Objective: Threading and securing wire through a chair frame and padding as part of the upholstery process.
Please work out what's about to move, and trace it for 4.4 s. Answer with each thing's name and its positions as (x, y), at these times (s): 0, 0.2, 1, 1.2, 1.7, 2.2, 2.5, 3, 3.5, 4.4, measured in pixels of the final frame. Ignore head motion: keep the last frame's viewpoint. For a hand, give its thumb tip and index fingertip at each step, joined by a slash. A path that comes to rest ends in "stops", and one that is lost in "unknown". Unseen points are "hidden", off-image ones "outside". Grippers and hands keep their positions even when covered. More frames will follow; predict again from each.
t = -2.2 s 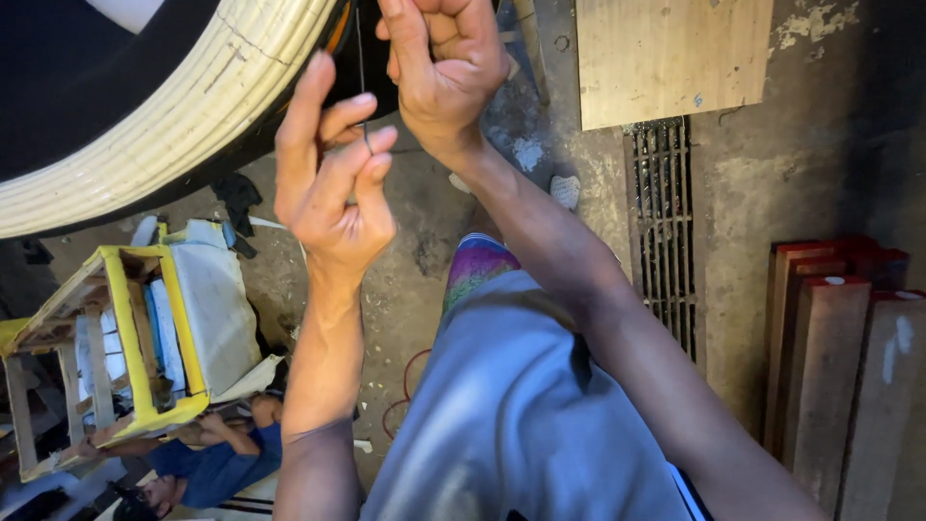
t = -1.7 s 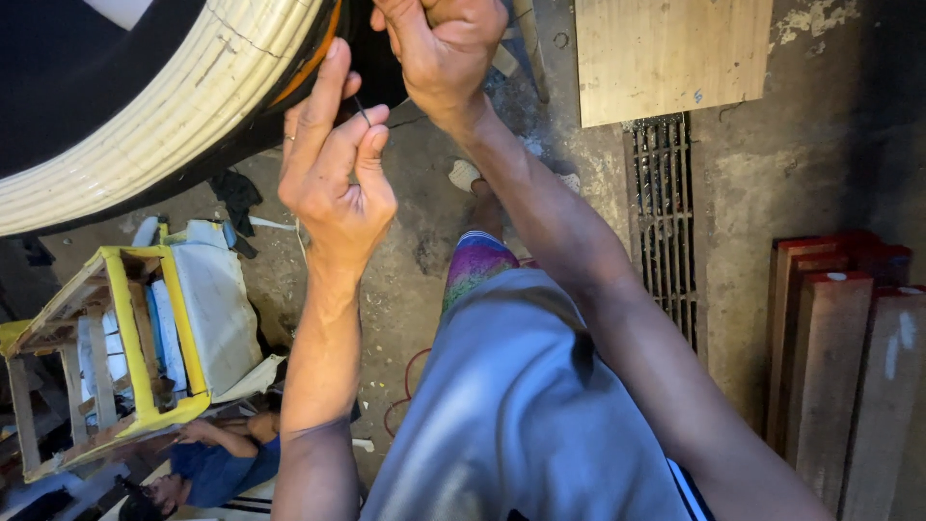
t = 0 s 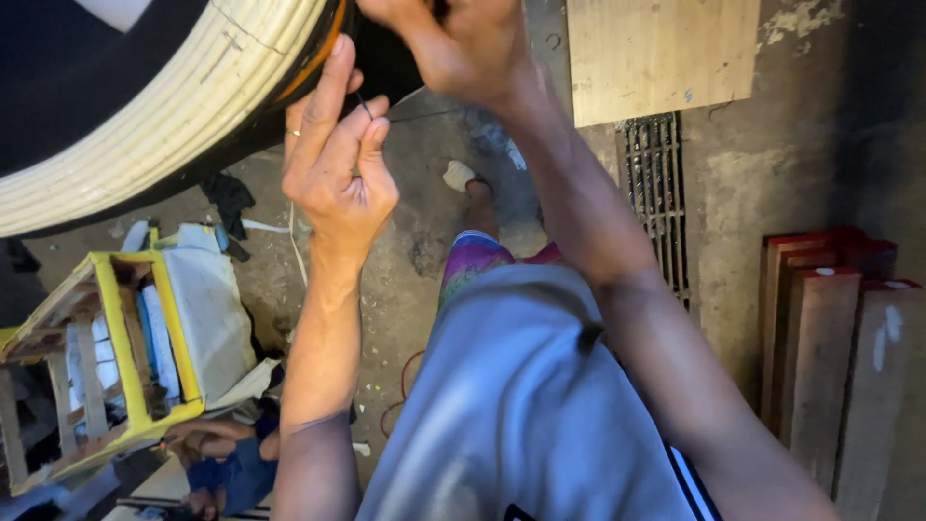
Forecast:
thin dark thread: (362, 101) (359, 98) (400, 84) (417, 138) (439, 139) outside (461, 130) (416, 97) (341, 41) (272, 92)
curved metal needle: hidden outside outside (333, 44) hidden hidden hidden hidden hidden outside
left hand: (374, 117)/(388, 107) (375, 123)/(389, 107) (404, 161)/(423, 158) (440, 211)/(450, 214) (449, 216)/(454, 206) (405, 124)/(441, 137) (487, 373)/(484, 369) (346, 109)/(425, 68) (264, 191)/(339, 162) (196, 198)/(264, 177)

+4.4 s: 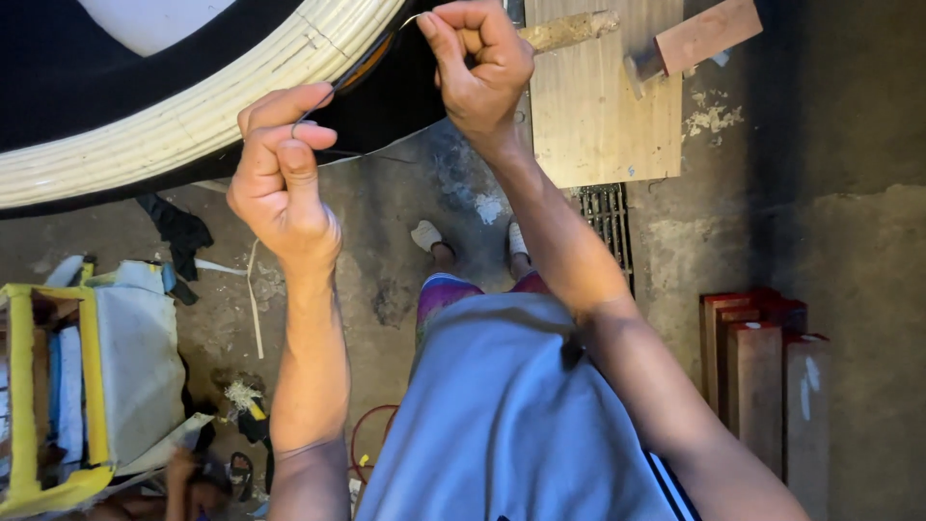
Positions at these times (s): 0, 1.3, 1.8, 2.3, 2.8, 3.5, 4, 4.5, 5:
thin dark thread: (347, 78) (349, 75) (349, 75) (352, 73) (356, 81) (429, 112) (419, 78) (464, 100) (487, 222)
curved metal needle: (409, 19) hidden hidden hidden (394, 49) (393, 51) hidden hidden hidden
left hand: (291, 139)/(332, 143) (295, 138)/(333, 141) (299, 140)/(334, 141) (297, 138)/(334, 141) (326, 146)/(357, 152) (474, 215)/(474, 226) (422, 218)/(411, 187) (381, 219)/(435, 270) (349, 325)/(360, 349)
right hand: (426, 19)/(435, 24) (433, 15)/(456, 52) (428, 11)/(468, 71) (421, 15)/(454, 60) (410, 25)/(456, 56) (426, 55)/(436, 14) (453, 237)/(468, 219) (624, 443)/(627, 445) (577, 472)/(575, 452)

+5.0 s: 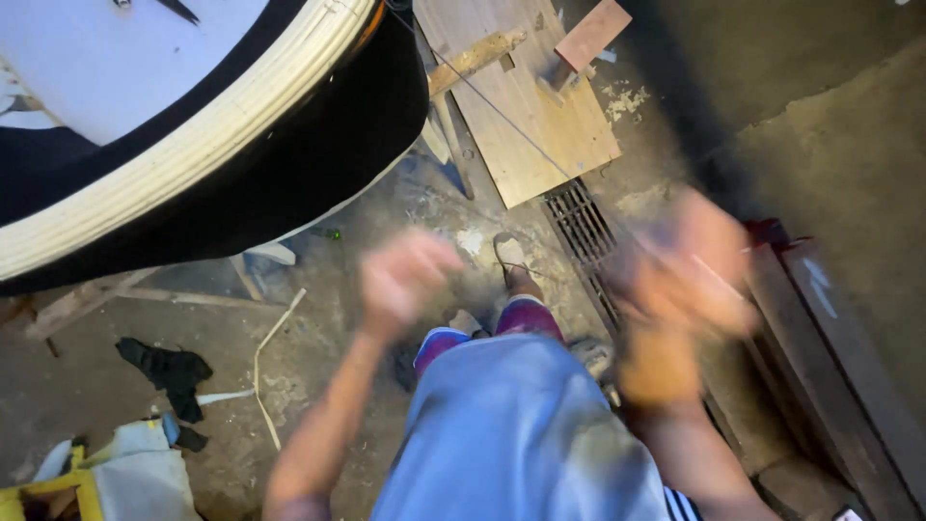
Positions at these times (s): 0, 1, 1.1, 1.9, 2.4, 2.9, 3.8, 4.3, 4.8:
thin dark thread: (514, 126) (392, 43) (398, 39) (385, 28) hidden hidden hidden hidden hidden
curved metal needle: hidden (435, 20) (414, 10) (402, 10) hidden hidden hidden hidden hidden
left hand: (425, 262)/(440, 286) (400, 59)/(394, 57) (389, 44)/(380, 30) (399, 2)/(382, 29) outside/(380, 36) outside/(382, 38) outside/(377, 38) outside/(374, 35) (400, 3)/(369, 3)
right hand: (678, 332)/(666, 321) (443, 14)/(440, 16) (428, 8)/(426, 18) (415, 5)/(411, 19) (408, 18)/(408, 24) (408, 19)/(405, 40) (405, 7)/(397, 58) unknown

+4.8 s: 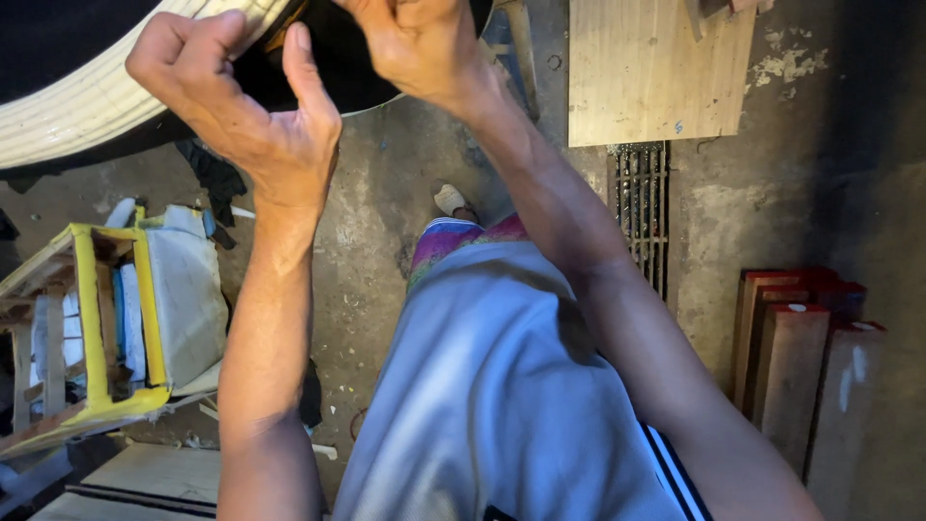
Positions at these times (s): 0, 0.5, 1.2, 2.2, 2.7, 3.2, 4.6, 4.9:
thin dark thread: hidden hidden (346, 62) outside (412, 274) outside (280, 117) (343, 36)
curved metal needle: hidden hidden outside (435, 193) (474, 266) hidden (321, 34) (372, 74)
left hand: (287, 31)/(236, 22) (273, 53)/(223, 40) (291, 245)/(266, 231) (326, 74)/(380, 58) (433, 376)/(425, 380) (300, 95)/(355, 92) (306, 170)/(311, 148) (291, 47)/(285, 48)
right hand: outside/(391, 40) (370, 17)/outside (340, 20)/outside (591, 389)/(620, 377) (486, 341)/(504, 351) outside (337, 43)/(352, 52) (376, 61)/(389, 69)

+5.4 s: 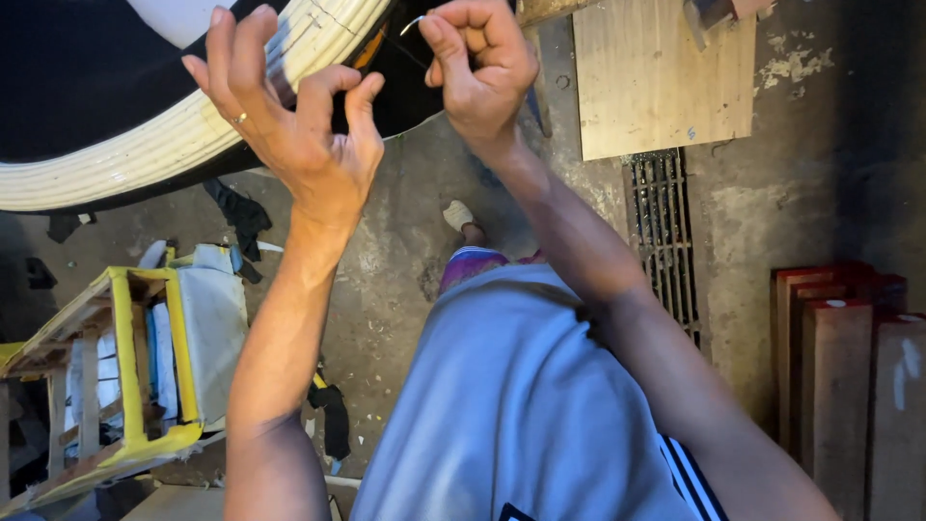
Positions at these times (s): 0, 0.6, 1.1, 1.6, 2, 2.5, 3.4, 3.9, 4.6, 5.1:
thin dark thread: (408, 55) (402, 50) (403, 53) (410, 61) (396, 56) (420, 40) (489, 21) (503, 160) (366, 67) (349, 107)
curved metal needle: (411, 23) (401, 19) (396, 24) (394, 32) (379, 51) (377, 49) hidden hidden hidden hidden
left hand: (370, 64)/(353, 84) (369, 63)/(354, 94) (366, 64)/(351, 93) (364, 64)/(352, 92) (352, 70)/(326, 83) (297, 145)/(281, 128) (405, 163)/(433, 168) (401, 360)/(413, 363) (307, 168)/(357, 158) (313, 182)/(338, 166)
right hand: (427, 22)/(437, 26) (419, 21)/(426, 19) (414, 22)/(423, 20) (408, 27)/(419, 32) (415, 42)/(423, 25) (380, 53)/(383, 47) outside/(674, 518) (729, 444)/(678, 441) (711, 203)/(722, 195) (421, 53)/(427, 59)

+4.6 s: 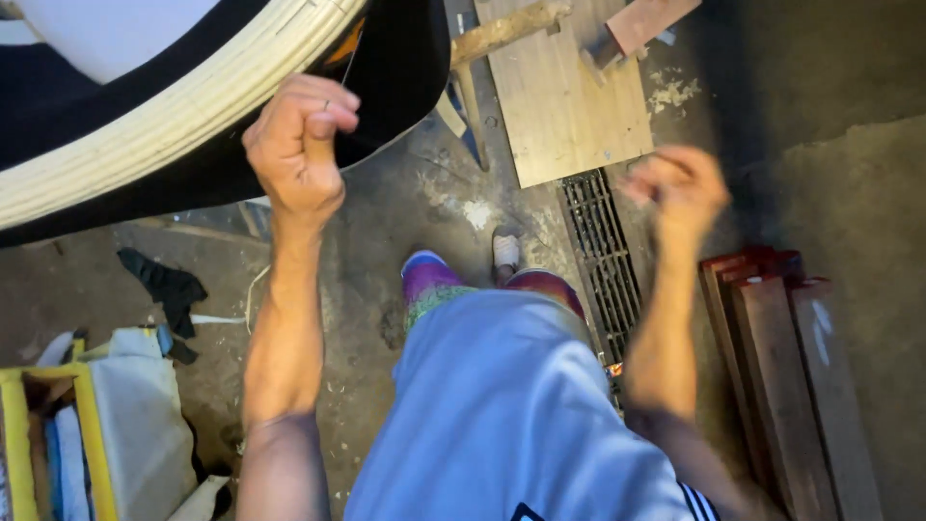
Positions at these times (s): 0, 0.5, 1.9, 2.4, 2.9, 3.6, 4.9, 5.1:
thin dark thread: (352, 58) (348, 79) (352, 66) (354, 67) (357, 64) (424, 168) (403, 209) (472, 187)
left hand: (326, 113)/(360, 122) (333, 127)/(345, 127) (340, 119)/(350, 120) (339, 117)/(348, 119) (346, 115)/(352, 115) (440, 219)/(445, 222) (414, 256)/(431, 248) (398, 144)/(434, 135)
right hand: (654, 170)/(662, 160) (404, 39)/(407, 49) unknown

